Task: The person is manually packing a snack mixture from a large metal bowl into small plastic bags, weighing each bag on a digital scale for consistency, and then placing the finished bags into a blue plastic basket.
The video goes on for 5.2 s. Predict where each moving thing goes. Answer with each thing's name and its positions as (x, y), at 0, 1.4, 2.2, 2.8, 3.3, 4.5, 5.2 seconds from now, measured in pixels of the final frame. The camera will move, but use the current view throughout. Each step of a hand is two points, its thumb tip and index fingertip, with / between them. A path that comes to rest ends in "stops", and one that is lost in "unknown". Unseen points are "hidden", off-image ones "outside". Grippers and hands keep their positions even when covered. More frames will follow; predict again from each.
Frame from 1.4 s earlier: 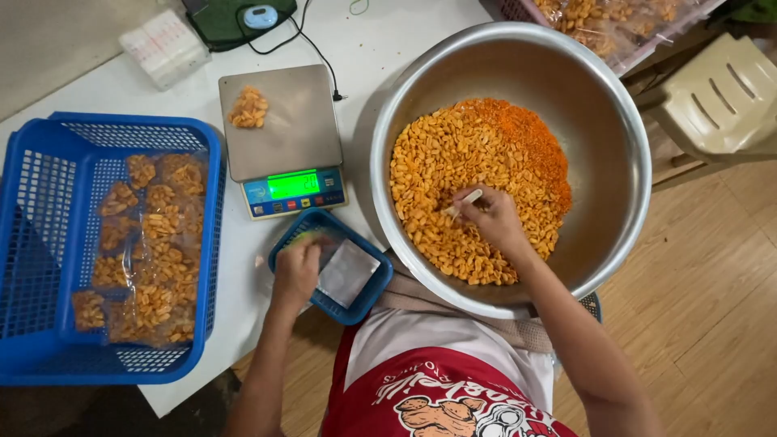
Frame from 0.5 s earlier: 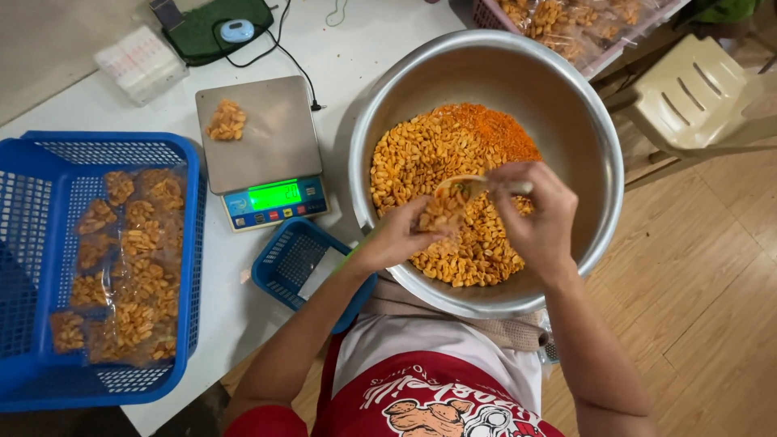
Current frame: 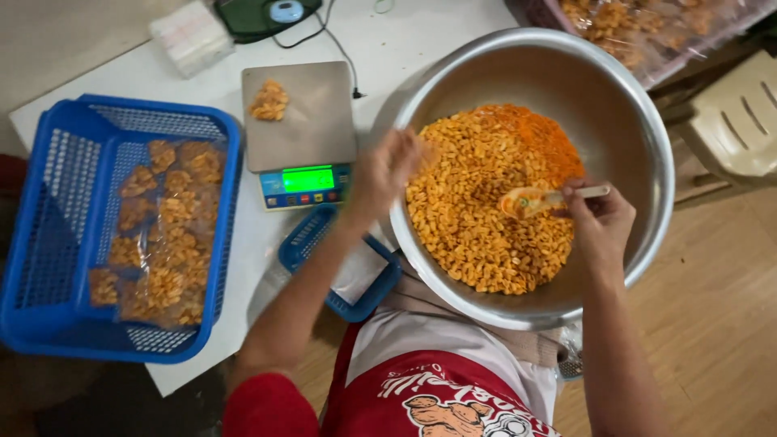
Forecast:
cream plastic soup spoon: (552, 198) (516, 222) (515, 223) (471, 140) (481, 196) (548, 192) (521, 207)
small clear snack bag: (270, 102) (471, 260) (198, 171) hidden hidden hidden hidden
small clear snack bag: (420, 152) (314, 90) (314, 90) (314, 90) (314, 90) (314, 90) (249, 125)
small clear snack bag: hidden hidden hidden hidden (370, 218) (354, 103) (270, 94)
left hand: (417, 151)/(421, 152) (476, 236)/(486, 237) (188, 200)/(178, 174) (354, 258)/(341, 258) (387, 228)/(388, 222) (352, 95)/(354, 95) (217, 106)/(220, 102)
right hand: (565, 186)/(571, 185) (526, 217)/(524, 213) (526, 217)/(523, 212) (476, 133)/(466, 141) (486, 188)/(486, 184) (561, 182)/(563, 182) (530, 198)/(530, 197)

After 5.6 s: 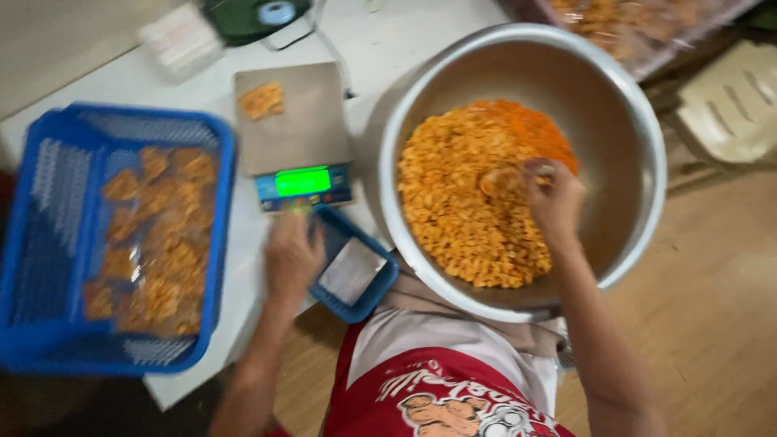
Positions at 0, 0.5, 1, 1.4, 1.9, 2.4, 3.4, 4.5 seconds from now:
cream plastic soup spoon: (515, 177) (488, 215) (545, 185) (538, 194) (554, 189) (470, 204) (511, 195) (456, 195)
small clear snack bag: (261, 101) (261, 101) (261, 101) (261, 101) (261, 101) (261, 101) (453, 220) hidden
small clear snack bag: hidden hidden (459, 230) (488, 219) (415, 155) (320, 109) stops
left hand: (318, 225)/(308, 224) (326, 239)/(336, 236) (468, 230)/(466, 219) (484, 239)/(482, 200) (419, 156)/(427, 150) (258, 124)/(256, 113) (464, 251)/(463, 203) (338, 249)/(336, 255)
right hand: (528, 176)/(528, 166) (481, 217)/(480, 211) (557, 175)/(564, 168) (546, 189)/(546, 190) (565, 179)/(566, 179) (478, 197)/(473, 190) (519, 208)/(511, 204) (459, 192)/(454, 194)

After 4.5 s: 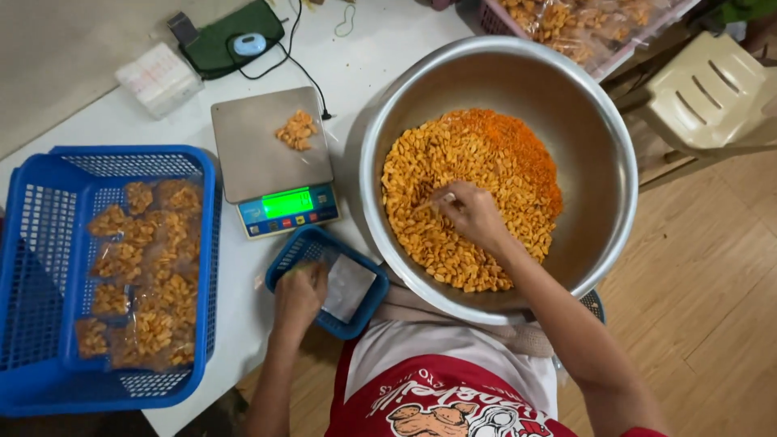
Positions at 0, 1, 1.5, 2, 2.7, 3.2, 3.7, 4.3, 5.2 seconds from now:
cream plastic soup spoon: (437, 203) (489, 203) (492, 209) (486, 213) (474, 218) (502, 204) (504, 198) (488, 212) (516, 192)
small clear snack bag: (297, 131) (297, 131) (297, 131) (252, 152) hidden hidden hidden hidden hidden
small clear snack bag: hidden (456, 220) (268, 123) (251, 130) stops
small clear snack bag: hidden hidden hidden hidden hidden (407, 230) (466, 225) (445, 217) (474, 217)
left hand: (327, 265)/(326, 272) (456, 236)/(462, 207) (276, 115)/(275, 114) (231, 137)/(229, 135) (328, 271)/(329, 270) (409, 241)/(412, 233) (465, 236)/(463, 219) (449, 227)/(447, 207) (474, 240)/(475, 213)
right hand: (440, 199)/(435, 202) (496, 213)/(491, 212) (504, 202)/(496, 199) (497, 208)/(491, 204) (474, 219)/(463, 217) (512, 196)/(516, 188) (510, 197)/(505, 193) (494, 210)/(494, 201) (523, 191)/(524, 188)

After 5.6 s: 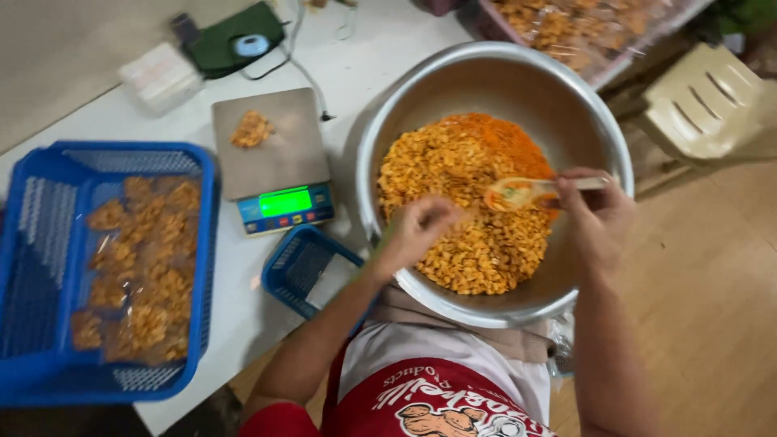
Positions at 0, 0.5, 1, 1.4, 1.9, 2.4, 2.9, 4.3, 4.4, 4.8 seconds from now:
cream plastic soup spoon: (545, 188) (475, 213) (474, 205) (508, 191) (513, 196) (500, 156) (453, 223) (451, 227) (458, 222) (493, 191)
small clear snack bag: (253, 129) (253, 129) (239, 173) (442, 236) hidden hidden hidden hidden hidden hidden
small clear snack bag: (449, 221) (301, 134) (301, 134) (301, 134) (301, 134) (301, 134) (301, 134) (301, 134) (301, 134) (374, 201)
small clear snack bag: hidden hidden hidden hidden hidden hidden (331, 240) (238, 140) stops
left hand: (456, 216)/(457, 213) (276, 153)/(272, 134) (214, 172)/(207, 165) (438, 263)/(443, 219) (276, 191)/(272, 182) (339, 266)/(306, 255) (331, 250)/(335, 238) (288, 160)/(288, 135) (301, 148)/(298, 148) (332, 166)/(370, 169)
right hand: (559, 181)/(563, 178) (486, 202)/(483, 197) (484, 202)/(482, 196) (521, 180)/(523, 176) (528, 181)/(531, 184) (503, 156)/(499, 148) (448, 221)/(449, 217) (458, 221)/(454, 219) (466, 214)/(461, 210) (507, 187)/(506, 181)

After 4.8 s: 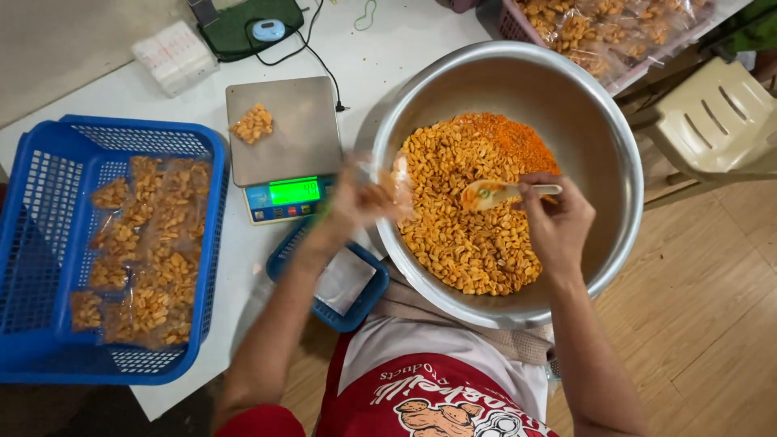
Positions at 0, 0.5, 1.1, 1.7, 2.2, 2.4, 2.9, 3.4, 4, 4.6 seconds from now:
cream plastic soup spoon: (510, 191) (545, 191) (542, 191) (475, 240) (485, 201) (490, 204) (476, 219) (481, 228) (486, 225) (489, 229)
small clear snack bag: (387, 193) (407, 218) hidden hidden hidden hidden hidden hidden hidden hidden
small clear snack bag: (253, 124) (253, 124) (253, 124) (253, 124) (253, 124) (253, 124) (253, 124) (263, 154) (443, 230) (460, 268)
small clear snack bag: hidden hidden hidden (374, 251) (445, 224) (455, 223) (332, 119) (318, 118) stops
left hand: (350, 155)/(387, 161) (403, 208)/(415, 212) (346, 259)/(315, 237) (380, 243)/(385, 237) (446, 235)/(442, 216) (458, 241)/(455, 206) (341, 118)/(340, 116) (244, 133)/(249, 132) (441, 213)/(442, 207) (449, 233)/(461, 246)
right hand: (524, 187)/(524, 181) (562, 184)/(568, 181) (553, 189)/(551, 182) (474, 237)/(474, 235) (497, 210)/(491, 207) (494, 219)/(488, 216) (487, 214)/(481, 210) (491, 222)/(485, 217) (492, 229)/(488, 224) (489, 229)/(485, 225)

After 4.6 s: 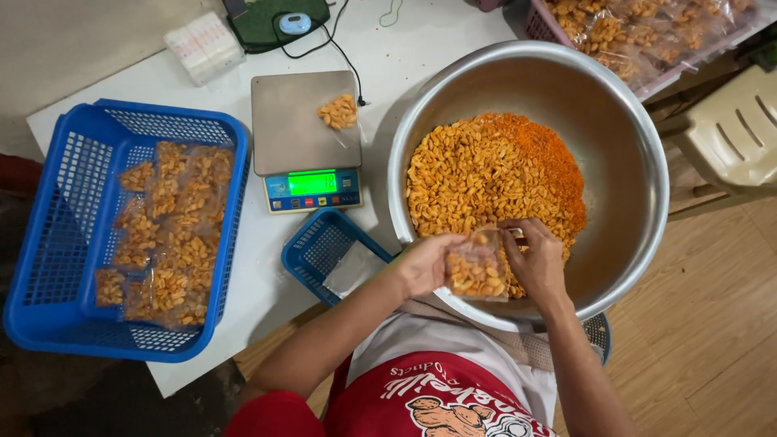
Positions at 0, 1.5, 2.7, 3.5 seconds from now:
cream plastic soup spoon: (507, 232) (477, 223) (510, 218) (552, 201)
small clear snack bag: (339, 113) (339, 113) (339, 113) (444, 219)
small clear snack bag: hidden (375, 246) (323, 111) (287, 119)
left hand: (466, 234)/(478, 248) (379, 241)/(382, 236) (333, 106)/(333, 105) (456, 239)/(459, 187)
right hand: (507, 232)/(503, 228) (483, 216)/(483, 213) (520, 214)/(518, 209) (564, 196)/(569, 191)

